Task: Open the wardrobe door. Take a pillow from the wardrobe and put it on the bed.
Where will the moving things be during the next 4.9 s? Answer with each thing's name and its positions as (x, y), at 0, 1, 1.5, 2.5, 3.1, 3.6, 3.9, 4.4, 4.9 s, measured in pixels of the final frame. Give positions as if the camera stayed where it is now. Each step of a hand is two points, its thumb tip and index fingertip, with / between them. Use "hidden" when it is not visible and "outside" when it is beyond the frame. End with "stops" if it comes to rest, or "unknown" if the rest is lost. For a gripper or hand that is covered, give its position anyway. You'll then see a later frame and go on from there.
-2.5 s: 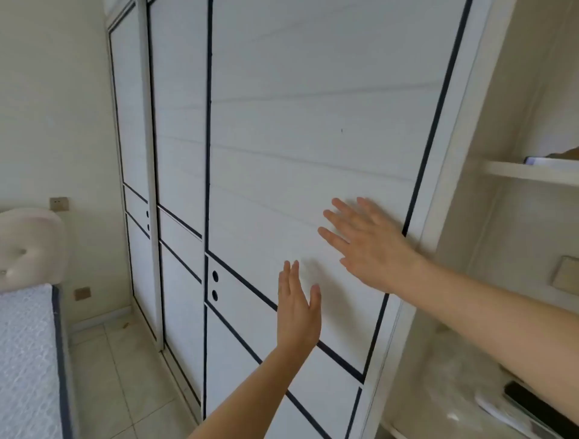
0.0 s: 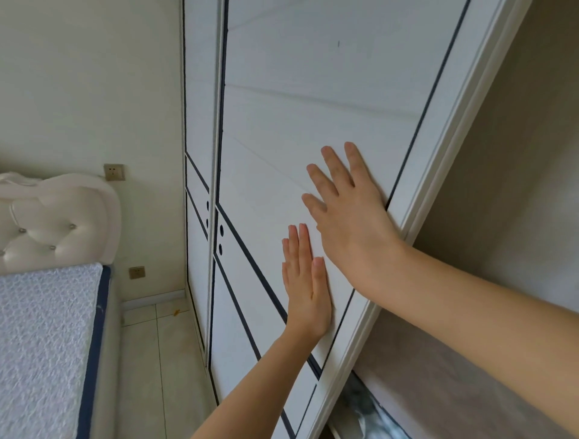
white sliding wardrobe door with black trim: (303, 181) (349, 276) stops
gray pillow with blue quilted panel: (443, 385) (443, 385) (443, 385) outside outside outside hidden hidden hidden
left hand: (314, 257)/(297, 229) (281, 249)/(287, 231) (414, 410)/(430, 399) outside outside/(434, 406) outside/(505, 364) outside unknown
right hand: (315, 224)/(302, 181) (308, 224)/(304, 193) (487, 401)/(482, 376) (568, 394)/outside outside outside outside outside outside

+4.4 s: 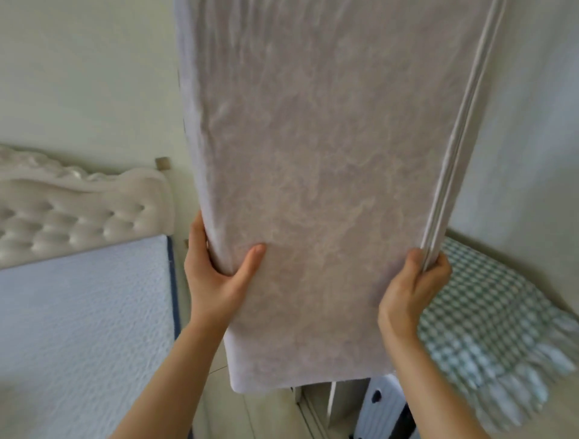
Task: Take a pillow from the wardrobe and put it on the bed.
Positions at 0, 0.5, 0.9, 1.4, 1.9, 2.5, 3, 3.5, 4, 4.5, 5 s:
gray pillow with blue quilted panel: (321, 181) (103, 216) (105, 226) (75, 293) (109, 294) (145, 237) (137, 218) (118, 209) (111, 211) (117, 225) (127, 246)
left hand: (259, 244)/(217, 205) (16, 314)/outside (11, 302)/(2, 306) (70, 281)/(78, 269) (116, 283)/(125, 276) (136, 241)/(141, 233) (122, 222)/(125, 219) (97, 219)/(102, 215) (111, 221)/(107, 225) (124, 235)/(106, 241) (137, 265)/(126, 277)
right hand: (416, 253)/(427, 253) (225, 246)/(240, 241) (202, 257)/(218, 251) (124, 240)/(119, 206) (154, 280)/(143, 265) (164, 234)/(156, 229) (146, 216)/(141, 215) (132, 211)/(121, 206) (124, 213)/(121, 218) (131, 229)/(126, 231) (143, 243)/(141, 244)

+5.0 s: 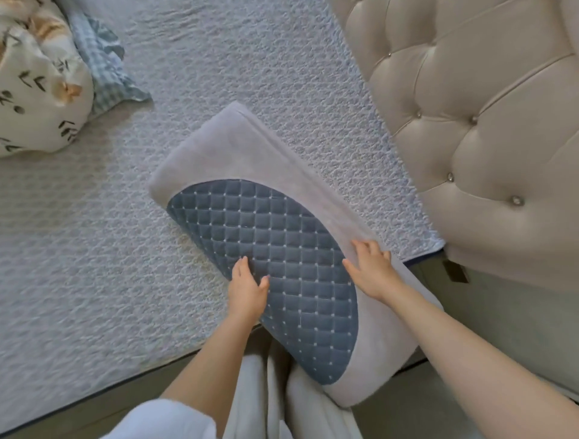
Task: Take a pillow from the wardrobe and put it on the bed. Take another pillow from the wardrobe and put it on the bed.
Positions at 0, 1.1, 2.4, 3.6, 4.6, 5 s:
gray pillow with blue quilted panel: (289, 253) (320, 156) (334, 92) (315, 96) hidden hidden
left hand: (266, 274)/(242, 256) (276, 161)/(254, 169) (317, 150)/(280, 146) (251, 285)/(252, 277) outside outside
right hand: (345, 258)/(354, 242) (368, 125)/(389, 114) (389, 172)/(390, 193) (263, 243)/(262, 229) outside outside

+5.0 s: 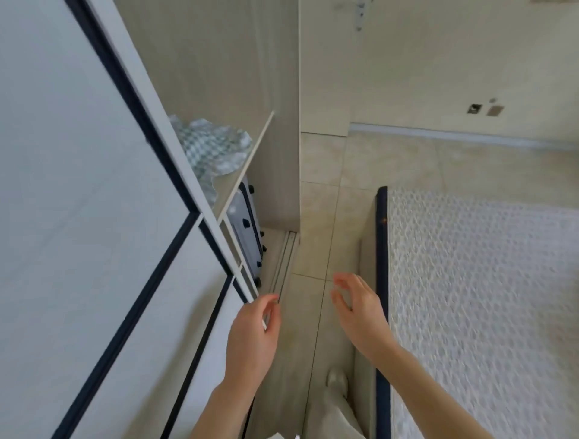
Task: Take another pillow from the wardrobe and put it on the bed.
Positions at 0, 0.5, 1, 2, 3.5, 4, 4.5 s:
floral pillow with gingham back and ruffle: (208, 149) (208, 149) (208, 149) (208, 149) (151, 74) (193, 136) (194, 137)
left hand: (277, 305)/(280, 294) (277, 206)/(272, 195) (235, 180)/(215, 171) (174, 199)/(151, 184) (141, 133)/(101, 117) (172, 155)/(134, 172) (176, 159)/(144, 202)
right hand: (334, 289)/(332, 274) (313, 168)/(308, 158) (231, 141)/(222, 132) (208, 159)/(179, 151) (115, 58)/(112, 66) (189, 118)/(196, 126) (180, 122)/(172, 119)

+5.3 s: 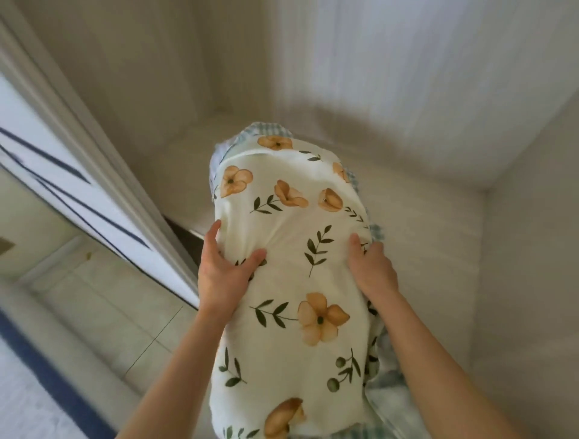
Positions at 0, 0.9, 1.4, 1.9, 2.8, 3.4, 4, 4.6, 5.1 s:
floral pillow with gingham back and ruffle: (291, 281) outside outside outside outside outside outside outside outside
left hand: (266, 248)/(219, 220) outside outside outside outside outside outside outside outside
right hand: (354, 233)/(369, 245) (119, 377)/(143, 316) outside/(13, 372) outside outside outside outside outside outside

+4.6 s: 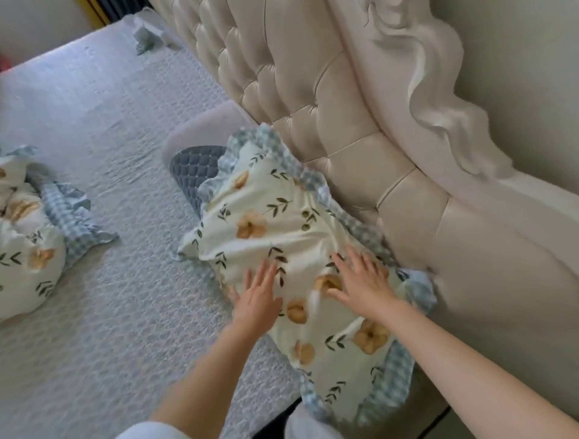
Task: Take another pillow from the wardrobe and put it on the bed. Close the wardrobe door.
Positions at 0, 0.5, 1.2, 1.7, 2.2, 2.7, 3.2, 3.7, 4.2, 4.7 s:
floral pillow with gingham back and ruffle: (299, 267) (296, 275) (250, 193) (257, 203) (260, 201) (260, 201) (260, 201) hidden hidden hidden
left hand: (280, 294)/(273, 256) (263, 291)/(241, 298) (239, 222)/(206, 207) (277, 262)/(249, 258) (267, 287)/(240, 267) (204, 342)/(201, 327) outside outside unknown
right hand: (327, 287)/(335, 249) (329, 252)/(348, 228) (300, 187)/(316, 161) (315, 207)/(333, 192) (350, 252)/(352, 218) (258, 295)/(250, 267) outside outside unknown

